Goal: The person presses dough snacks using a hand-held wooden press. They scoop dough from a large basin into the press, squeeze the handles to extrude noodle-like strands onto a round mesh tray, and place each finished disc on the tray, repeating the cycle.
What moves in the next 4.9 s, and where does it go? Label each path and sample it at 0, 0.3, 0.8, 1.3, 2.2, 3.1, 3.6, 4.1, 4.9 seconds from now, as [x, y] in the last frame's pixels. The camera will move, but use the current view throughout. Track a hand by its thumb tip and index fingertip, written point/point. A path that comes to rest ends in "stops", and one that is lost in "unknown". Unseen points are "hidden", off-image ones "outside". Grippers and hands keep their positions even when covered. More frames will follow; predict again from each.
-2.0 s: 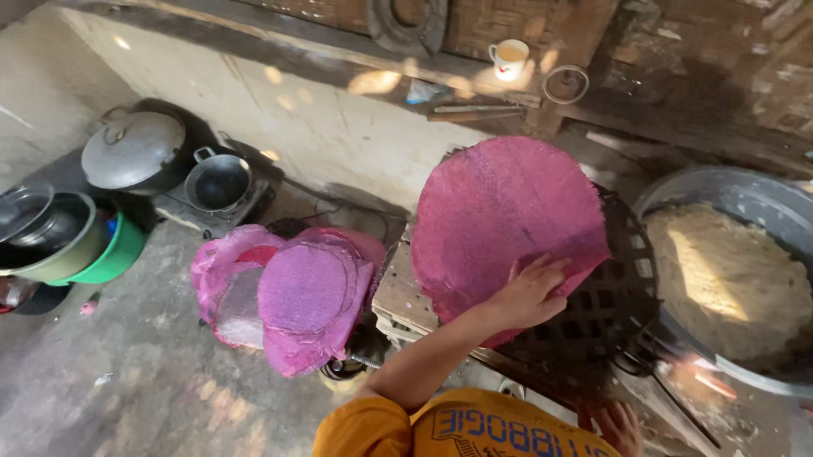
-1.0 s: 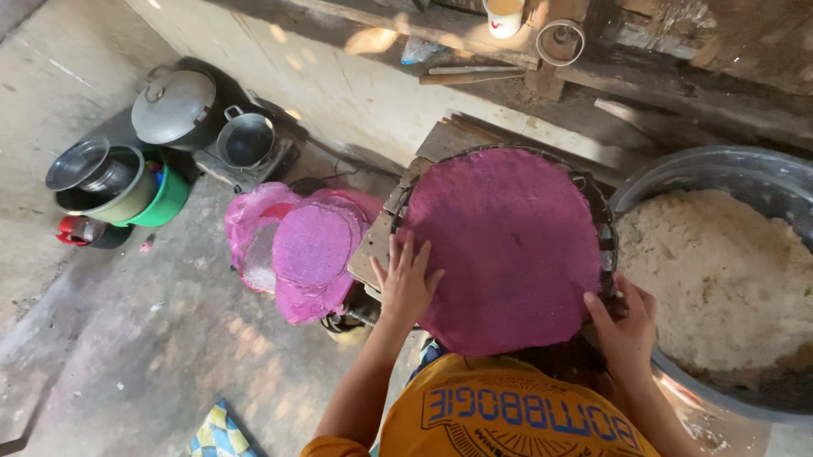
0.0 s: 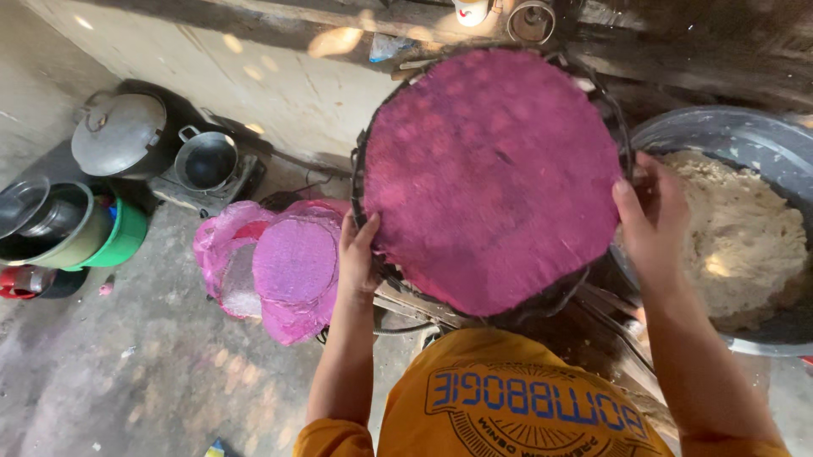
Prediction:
round magenta mesh sheet: [490, 178] [428, 132] [442, 155] [435, 162] [442, 163] [437, 147] [439, 153] [466, 178] [510, 219]
dark round woven bamboo tray: [490, 178] [431, 135] [442, 158] [435, 164] [441, 163] [436, 147] [435, 153] [464, 178] [512, 219]
white plastic ring mold: hidden hidden hidden hidden hidden hidden [545, 235] [642, 149] [499, 253]
left hand: [376, 217]/[370, 207] [327, 200]/[319, 188] [332, 213]/[322, 200] [332, 215]/[322, 202] [332, 216]/[324, 202] [333, 210]/[325, 196] [333, 210]/[326, 196] [360, 224]/[354, 209] [423, 230]/[403, 208]
right hand: [618, 179]/[635, 157] [559, 187]/[567, 180] [495, 302]/[485, 296] [524, 271]/[516, 265] [539, 257]/[533, 251] [531, 255]/[530, 252] [555, 247]/[558, 240] [653, 188]/[641, 185] [530, 282]/[518, 268]

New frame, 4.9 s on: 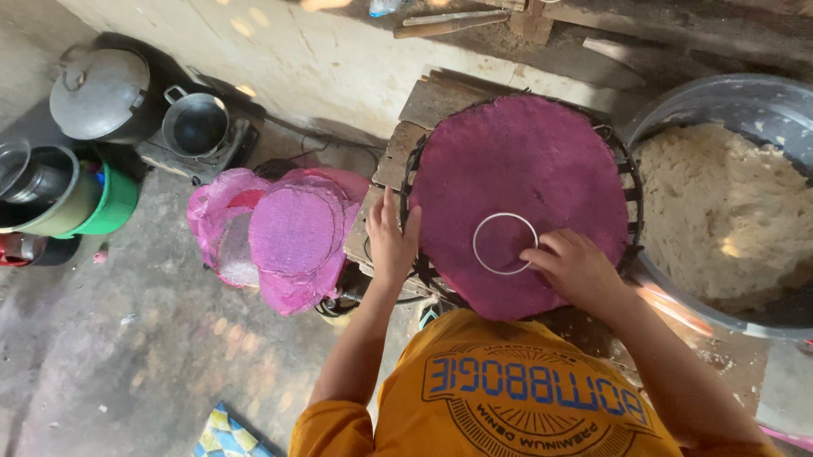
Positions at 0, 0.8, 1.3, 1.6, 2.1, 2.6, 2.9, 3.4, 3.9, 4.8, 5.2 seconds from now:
white plastic ring mold: [506, 242] [505, 267] stops
wooden press barrel with tapered handles: hidden [667, 354] [626, 317] [655, 395] [623, 199] [405, 144] [400, 202] [481, 249] [510, 230] [519, 225] [567, 224]
wooden press plunger with white piston: hidden [676, 363] [638, 322] [676, 409] [647, 212] [608, 142] [561, 177] stops
long wooden spatula: [671, 307] [671, 307] [671, 307] [671, 307] [671, 307] [671, 307] [671, 307] [671, 307] [710, 273] [773, 218] outside
left hand: [424, 214]/[402, 188] [461, 267]/[444, 218] [482, 244]/[483, 193] [505, 246]/[516, 200] [604, 248]/[623, 199] [432, 154]/[429, 139] [437, 199]/[431, 187] [506, 264]/[505, 241] [532, 247]/[535, 222] [544, 246]/[549, 218] [596, 263]/[593, 235]
right hand: [536, 273]/[525, 258] [695, 327]/[694, 308] [612, 346]/[639, 326] [674, 454]/[690, 427] [626, 303]/[655, 250] [611, 208]/[663, 154] [604, 244]/[622, 208] [614, 294]/[619, 263] [610, 333]/[625, 282] [696, 235]/[700, 236] [771, 268]/[753, 263]

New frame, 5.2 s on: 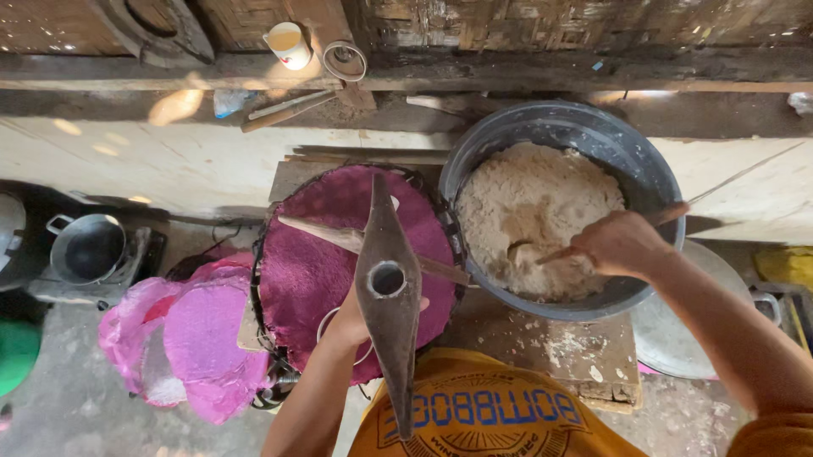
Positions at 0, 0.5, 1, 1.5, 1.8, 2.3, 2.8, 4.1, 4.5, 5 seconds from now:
wooden press barrel with tapered handles: [387, 279] [391, 286] [453, 253] [514, 237] [505, 232] [501, 217] [478, 210] [499, 221] [489, 220] [498, 220]
long wooden spatula: [603, 237] [591, 255] [671, 255] [760, 238] [655, 284] [724, 280] [715, 315] [736, 261] [685, 265] [690, 273]
left hand: [418, 307]/[408, 284] [424, 313]/[415, 279] [455, 275]/[452, 253] [502, 257]/[500, 239] [510, 251]/[510, 233] [494, 241]/[495, 222] [483, 225]/[481, 202] [494, 232]/[479, 209] [480, 239]/[468, 222] [489, 232]/[477, 210]
right hand: [587, 257]/[577, 255] [554, 270]/[544, 264] [640, 262]/[621, 248] [619, 238]/[619, 208] [562, 251]/[558, 249] [652, 231]/[670, 219] [655, 228]/[672, 213] [644, 225]/[655, 199] [580, 238]/[586, 217] [640, 238]/[664, 216]

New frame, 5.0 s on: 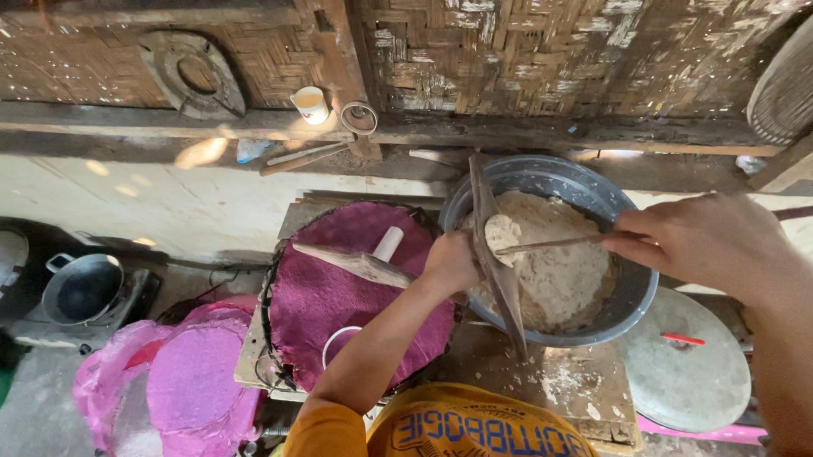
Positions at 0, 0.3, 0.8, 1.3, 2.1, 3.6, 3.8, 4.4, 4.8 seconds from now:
wooden press barrel with tapered handles: [495, 251] [507, 244] [489, 212] [507, 236] [477, 223] [517, 226] [495, 220] [428, 202] [214, 382]
long wooden spatula: [642, 235] [635, 210] [629, 169] [625, 201] [637, 220] [583, 242] [576, 272] [621, 271] [541, 281]
left hand: [487, 262]/[476, 243] [502, 257]/[492, 238] [478, 226]/[463, 218] [504, 242]/[489, 222] [481, 235]/[481, 224] [513, 239]/[500, 217] [498, 237]/[491, 228] [445, 217]/[443, 201] [257, 355]/[237, 340]
right hand: [618, 254]/[636, 238] [548, 242]/[566, 227] [608, 173]/[616, 164] [536, 233]/[548, 229] [596, 229]/[603, 209] [570, 242]/[584, 242] [555, 262]/[566, 253] [587, 261]/[600, 255] [527, 292]/[532, 271]

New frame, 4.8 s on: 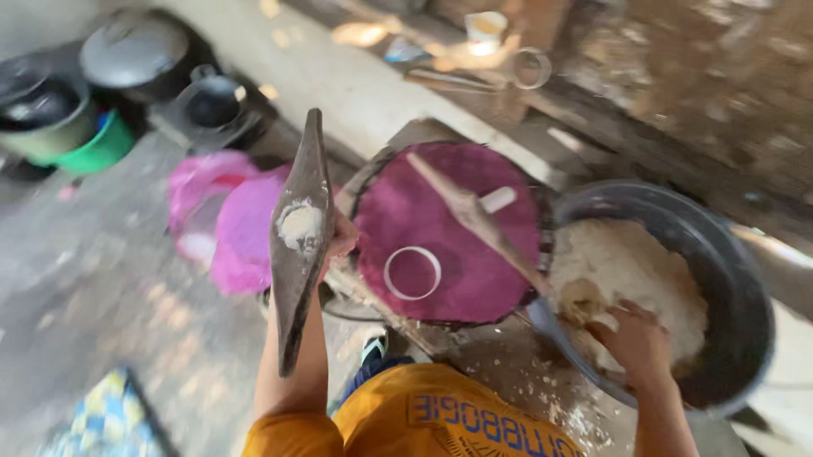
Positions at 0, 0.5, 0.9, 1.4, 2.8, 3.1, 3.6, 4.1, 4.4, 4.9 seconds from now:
wooden press barrel with tapered handles: [301, 228] [183, 287] [144, 292] [168, 381] [320, 72] [377, 141] [333, 197] [320, 218] [333, 218] [340, 228]
long wooden spatula: [610, 324] hidden hidden hidden [601, 355] stops
folded magenta mesh sheet: hidden hidden hidden hidden [366, 104] [704, 222] [683, 222] [636, 288] [649, 272] [621, 281]
left hand: [343, 228]/[334, 206] [222, 272]/[206, 263] [177, 278]/[168, 270] [201, 359]/[193, 352] [334, 67]/[379, 19] [430, 188]/[462, 86] [382, 234]/[392, 153] [363, 253]/[379, 194] [372, 252]/[383, 192] [379, 258]/[390, 198]
right hand: [590, 325]/[607, 309] [477, 374]/[459, 365] [295, 290]/[296, 287] [271, 294]/[272, 293] [459, 152]/[467, 154] outside [663, 258]/[666, 231] [578, 304]/[589, 287] [597, 298]/[608, 274] [602, 291]/[626, 273]

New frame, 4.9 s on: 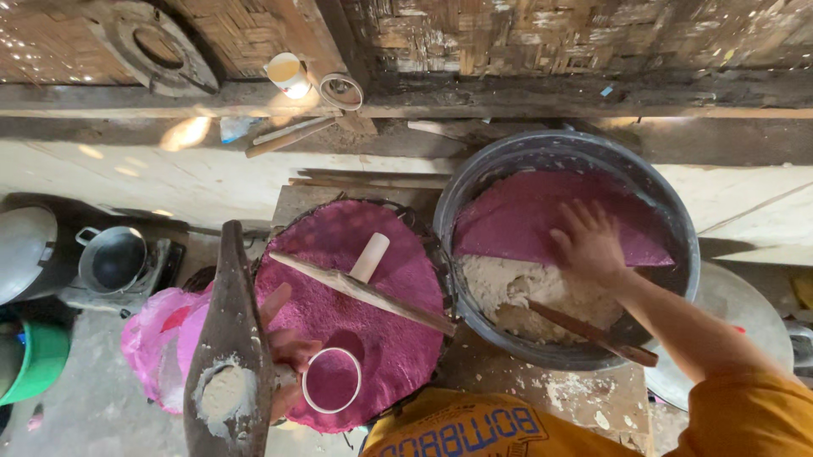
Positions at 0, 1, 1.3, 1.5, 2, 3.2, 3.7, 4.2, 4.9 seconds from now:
wooden press barrel with tapered handles: [229, 391] [238, 398] [241, 391] [238, 390] [230, 409] [236, 403] [279, 376] [329, 340] [346, 333]
wooden press plunger with white piston: [352, 287] [352, 287] [352, 287] [352, 287] [352, 287] [352, 287] [348, 256] [359, 349] [393, 312]
folded magenta mesh sheet: [561, 222] [548, 225] [548, 222] [552, 217] [559, 230] [544, 236] stops
left hand: [293, 389]/[273, 313] [282, 370]/[283, 325] [256, 363]/[278, 314] [289, 382]/[285, 335] [297, 399]/[281, 354] [263, 412]/[269, 360] [305, 396]/[292, 354] [340, 355]/[338, 331] [329, 386]/[325, 307]
right hand: [554, 235]/[566, 204] [509, 190]/[497, 180] [503, 185]/[508, 180] [510, 173]/[514, 169] [477, 233]/[474, 197] [373, 320]/[351, 276] [384, 280]/[382, 235] [388, 388]/[392, 300] [439, 350]/[430, 333]

